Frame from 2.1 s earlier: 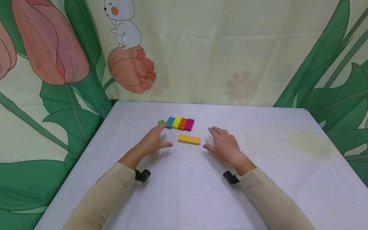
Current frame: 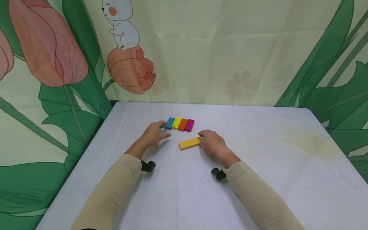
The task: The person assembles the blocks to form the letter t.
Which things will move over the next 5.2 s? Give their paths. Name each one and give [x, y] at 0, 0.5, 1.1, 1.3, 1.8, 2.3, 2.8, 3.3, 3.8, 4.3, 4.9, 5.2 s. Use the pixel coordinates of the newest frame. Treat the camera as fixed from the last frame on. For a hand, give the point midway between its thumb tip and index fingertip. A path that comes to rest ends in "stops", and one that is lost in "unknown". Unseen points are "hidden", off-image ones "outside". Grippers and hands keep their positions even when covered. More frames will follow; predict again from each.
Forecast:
right hand: [201, 140] [194, 141] [187, 144] [187, 145] [189, 145] [191, 146] [192, 146] stops

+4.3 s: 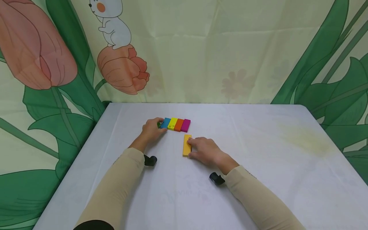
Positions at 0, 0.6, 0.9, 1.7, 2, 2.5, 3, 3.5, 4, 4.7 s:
long golden-yellow block: [187, 145] [187, 145] [187, 145] [187, 145] [187, 146] [186, 149] [185, 151] stops
blue block: [165, 123] [165, 124] [165, 125] [163, 130] [162, 132] [162, 136] [165, 138] [167, 138] stops
left hand: [166, 124] [167, 126] [166, 127] [164, 131] [161, 133] [161, 135] [164, 137] [166, 137] stops
right hand: [189, 149] [190, 149] [189, 149] [189, 150] [189, 150] [188, 153] [187, 155] stops

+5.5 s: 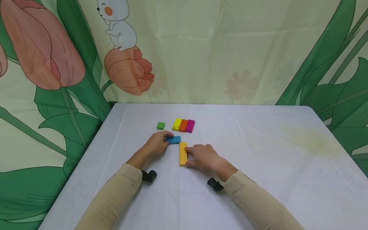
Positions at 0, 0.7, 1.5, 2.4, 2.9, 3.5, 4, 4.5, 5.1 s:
long golden-yellow block: [183, 154] [180, 155] [176, 157] stops
left hand: [173, 140] [171, 142] [168, 144] [167, 144] [167, 143] [167, 143] [167, 143] [167, 144] [173, 148]

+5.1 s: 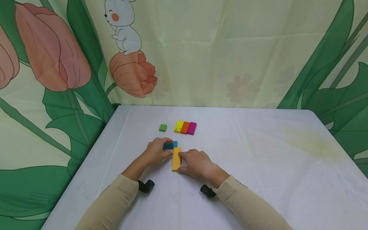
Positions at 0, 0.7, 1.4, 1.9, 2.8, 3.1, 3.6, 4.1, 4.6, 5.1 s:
right hand: [180, 164] [180, 163] [195, 135] [193, 128] [193, 128] [194, 130] [197, 131] [199, 133] [198, 132] [195, 135]

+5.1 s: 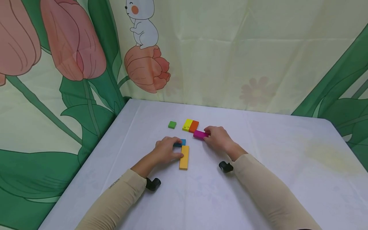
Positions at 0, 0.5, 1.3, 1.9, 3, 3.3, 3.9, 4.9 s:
magenta block: [201, 135] [199, 137] [195, 140] [194, 141] stops
right hand: [205, 135] [203, 137] [200, 139] [198, 140] [197, 143] stops

